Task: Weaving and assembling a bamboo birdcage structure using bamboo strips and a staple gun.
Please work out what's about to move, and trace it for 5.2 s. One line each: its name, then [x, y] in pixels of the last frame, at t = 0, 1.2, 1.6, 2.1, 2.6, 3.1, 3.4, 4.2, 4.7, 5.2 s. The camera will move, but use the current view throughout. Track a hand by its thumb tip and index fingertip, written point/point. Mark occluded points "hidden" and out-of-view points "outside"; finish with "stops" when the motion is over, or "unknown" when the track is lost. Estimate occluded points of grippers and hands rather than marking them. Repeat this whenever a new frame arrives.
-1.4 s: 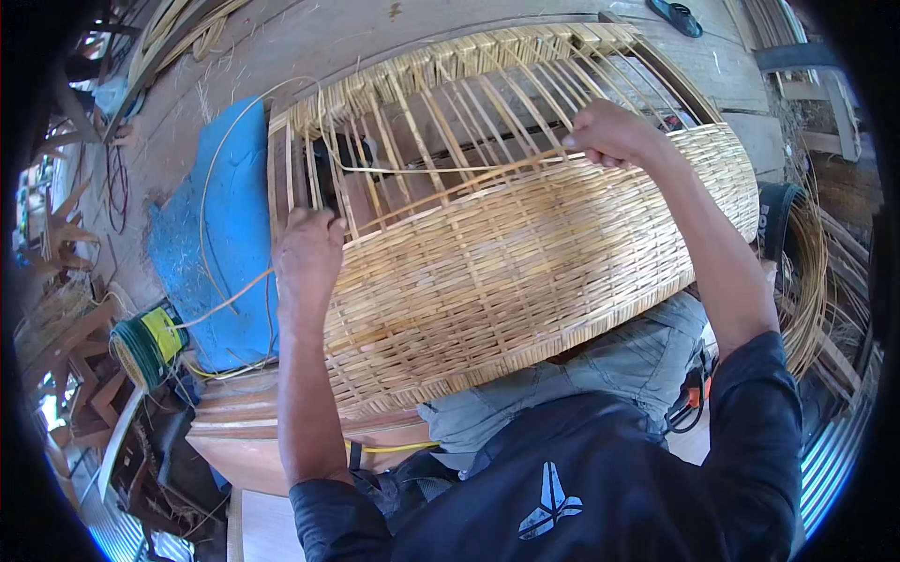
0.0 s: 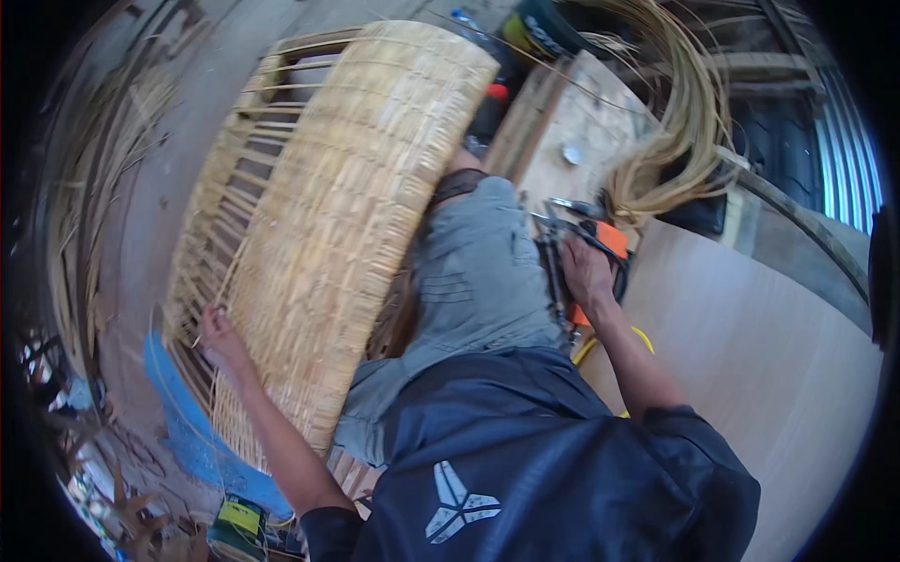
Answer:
orange-tan bamboo strip: [225, 288] [223, 358] [227, 347] [214, 333] [219, 325] [223, 324] [234, 310] [250, 348] [223, 371] [225, 383]
dark-handled knife: [557, 274] hidden [488, 244] [243, 324] [246, 313] [231, 260] [262, 183] hidden hidden hidden
left hand: [220, 313]/[212, 303] [219, 310]/[215, 303] [212, 313]/[223, 309] [224, 318]/[233, 313] [227, 315]/[240, 317] [231, 314]/[243, 322] [235, 315]/[246, 322] [207, 426]/[220, 432] [210, 428]/[217, 435] [215, 452]/[218, 455]
right hand: [565, 251]/[566, 248] [572, 264]/[580, 259] [443, 177]/[434, 154] [209, 336]/[214, 328] [213, 321]/[216, 314] [197, 271]/[201, 261] [222, 183]/[231, 179] [550, 143]/[559, 124] [235, 213]/[254, 192] [260, 245]/[264, 235]

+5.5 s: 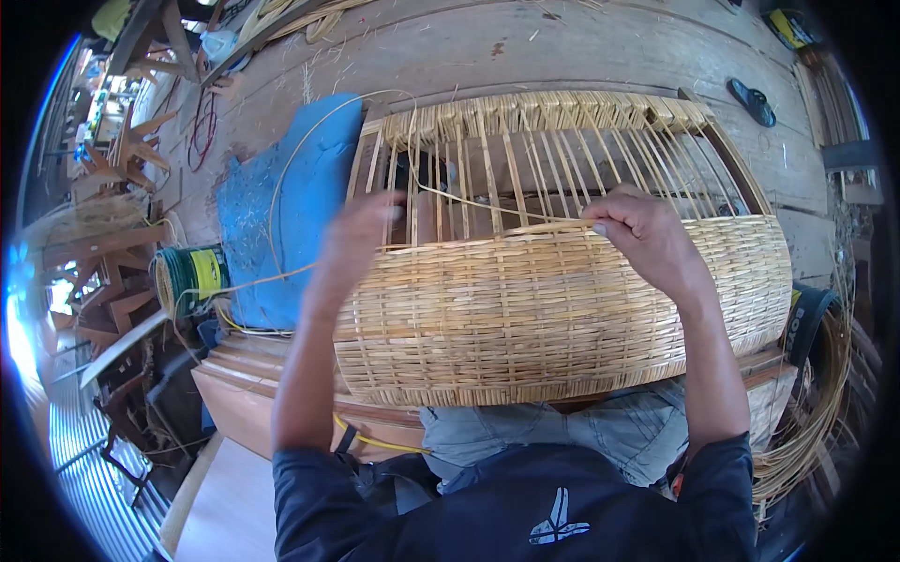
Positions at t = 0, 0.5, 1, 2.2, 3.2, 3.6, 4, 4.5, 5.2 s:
orange-tan bamboo strip: [408, 246] [376, 246] [397, 251] [448, 237] [480, 243] [494, 238] [506, 237] [502, 233] [488, 241]
left hand: [387, 214]/[391, 199] [398, 230]/[398, 242] [415, 242]/[415, 243] [478, 224]/[459, 239] [509, 225]/[503, 222] [506, 239]/[503, 234] [579, 226]/[573, 216] [554, 220]/[545, 220] [567, 222]/[561, 216]
right hand: [598, 225]/[590, 215] [478, 208]/[476, 208] [476, 186]/[475, 189] [534, 211]/[530, 209] [565, 209]/[561, 212] [596, 223]/[585, 223] [603, 220]/[593, 220] [591, 204]/[579, 195] [598, 215]/[602, 218]

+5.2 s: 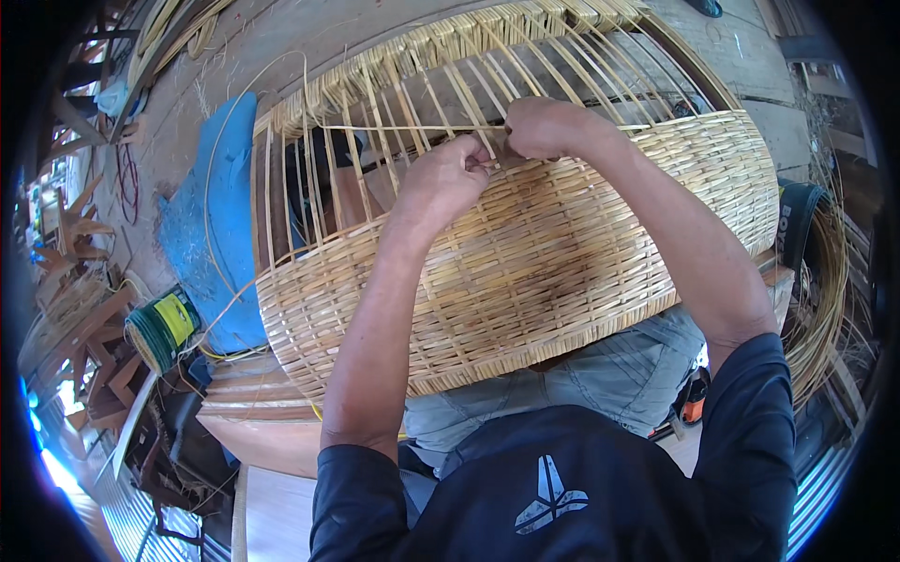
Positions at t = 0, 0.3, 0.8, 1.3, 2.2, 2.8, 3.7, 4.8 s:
orange-tan bamboo strip: [401, 211] [398, 211] [402, 209] [405, 207] [417, 203] [427, 197] [384, 217] [435, 195]
left hand: [486, 164]/[479, 157] [485, 173]/[484, 167] [484, 176]/[482, 171] [480, 176]/[478, 167] [479, 181]/[484, 171] [470, 184]/[478, 171] [479, 179]/[470, 166] [477, 183]/[472, 178]
right hand: [523, 145]/[531, 147] [530, 156]/[537, 155] [527, 155]/[502, 150] [521, 148]/[506, 142] [535, 136]/[519, 133] [556, 100]/[548, 100] [529, 154]/[535, 151] [557, 150]/[576, 146]

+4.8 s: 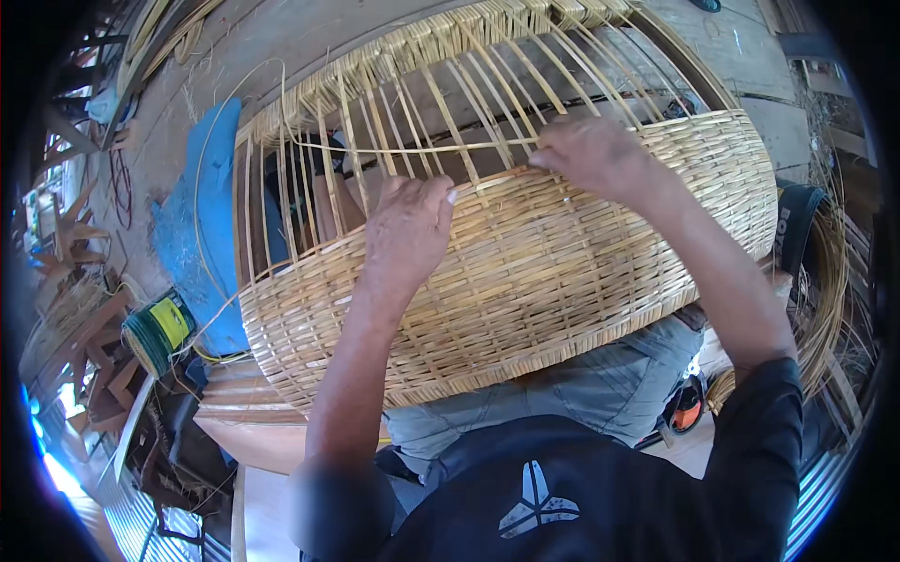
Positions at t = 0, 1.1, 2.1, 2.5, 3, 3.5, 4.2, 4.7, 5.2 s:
orange-tan bamboo strip: [408, 208] [392, 220] [415, 186] [416, 182] [411, 190] [410, 180] [417, 164] [414, 165] [412, 172]
orange pneumatic staple gun: [683, 409] [683, 409] [683, 409] [683, 409] [683, 409] [683, 409] [676, 430] [667, 426] [664, 466]
black loop-handled snips: hidden hidden hidden hidden hidden [686, 383] [686, 383] [686, 383] [676, 425]
left hand: [450, 195]/[446, 189] [393, 207]/[395, 207] [446, 187]/[420, 192] [442, 195]/[417, 206] [432, 199]/[411, 206] [413, 186]/[383, 199] [414, 162]/[388, 181] [418, 166]/[396, 173] [431, 169]/[410, 174]
right hand: [536, 157]/[558, 152] [512, 139]/[517, 134] [500, 145]/[527, 148] [496, 155]/[518, 159] [494, 163]/[504, 165] [748, 261]/[762, 235] [649, 407]/[654, 405] [653, 411]/[657, 412] [660, 439]/[656, 440]

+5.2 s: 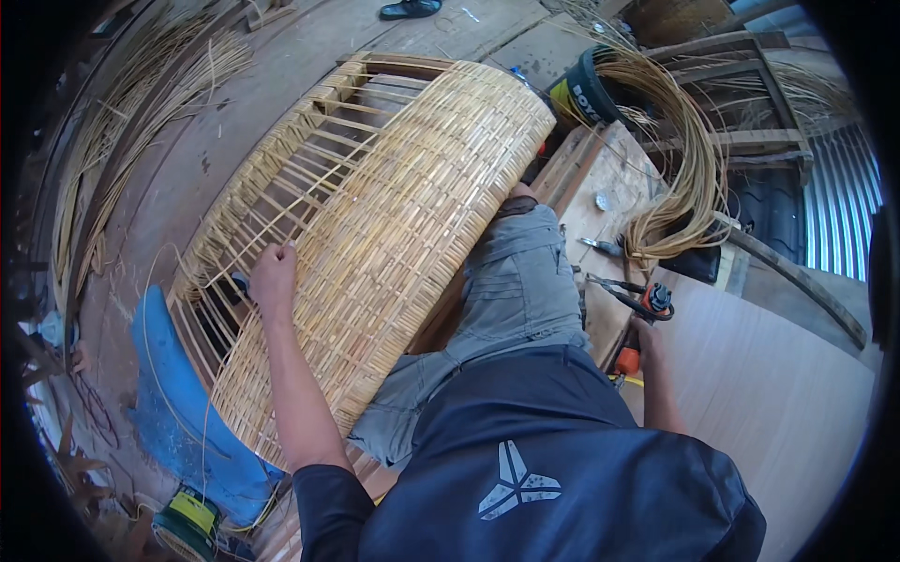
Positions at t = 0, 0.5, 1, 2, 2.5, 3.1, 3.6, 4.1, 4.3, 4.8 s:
orange pneumatic staple gun: [641, 326] [639, 351] [693, 280] [483, 35] [480, 41] [483, 42] [524, 47] [644, 255] [638, 278] [644, 293]
black loop-handled snips: [623, 294] [613, 307] [614, 264] stops
left hand: [287, 245]/[280, 260] [284, 244]/[278, 259] [290, 250]/[283, 267] [288, 270]/[279, 292] [286, 269]/[278, 291] [286, 270]/[278, 292] [288, 262]/[282, 284] [287, 257]/[281, 261] [290, 257]/[285, 258] [279, 264]/[280, 259]
right hand: [631, 319]/[630, 324] [627, 354]/[640, 354] [687, 296]/[699, 294] [485, 35]/[499, 44] [484, 43]/[497, 48] [490, 43]/[500, 49] [536, 54]/[545, 59] [647, 262]/[652, 247] [635, 283]/[650, 266] [642, 302]/[665, 283]

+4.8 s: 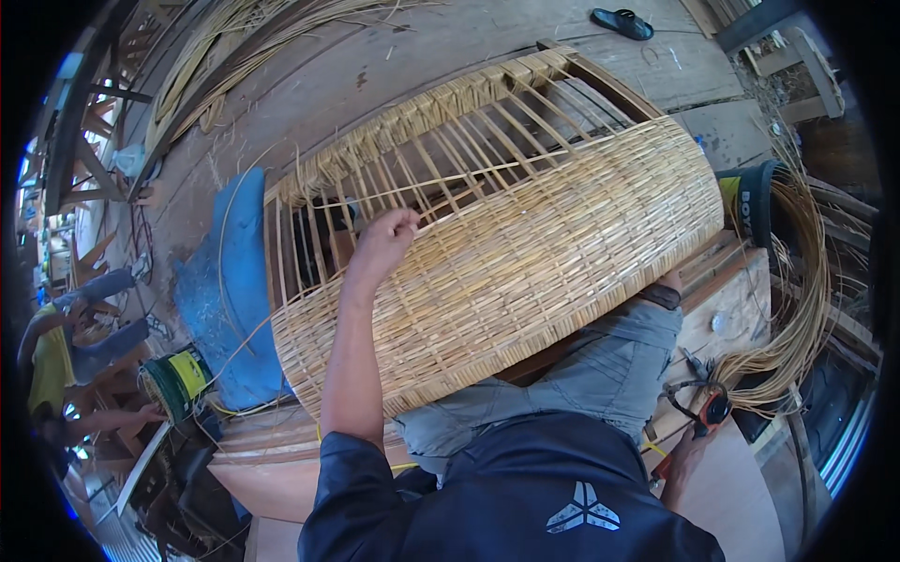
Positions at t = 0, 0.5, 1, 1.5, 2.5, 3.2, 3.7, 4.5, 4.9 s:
orange-tan bamboo strip: [401, 228] [389, 233] [396, 231] [394, 235] [413, 230] [452, 215] [441, 221] [432, 221] [435, 215]
orange pneumatic staple gun: [700, 424] [665, 426] [665, 416] stops
left hand: [409, 227]/[411, 221] [409, 238]/[413, 226] [423, 225]/[421, 219] [437, 243]/[414, 222] [449, 250]/[429, 233] [511, 185]/[506, 175] [458, 219]/[456, 212] [464, 204]/[463, 199] [482, 184]/[479, 185]
right hand: [692, 426]/[718, 421] [665, 432]/[678, 429] [679, 425]/[685, 430] [514, 195]/[505, 186] [489, 191]/[495, 186] [560, 155]/[575, 159] [509, 184]/[524, 184] [506, 179]/[521, 183] [521, 178]/[531, 182]

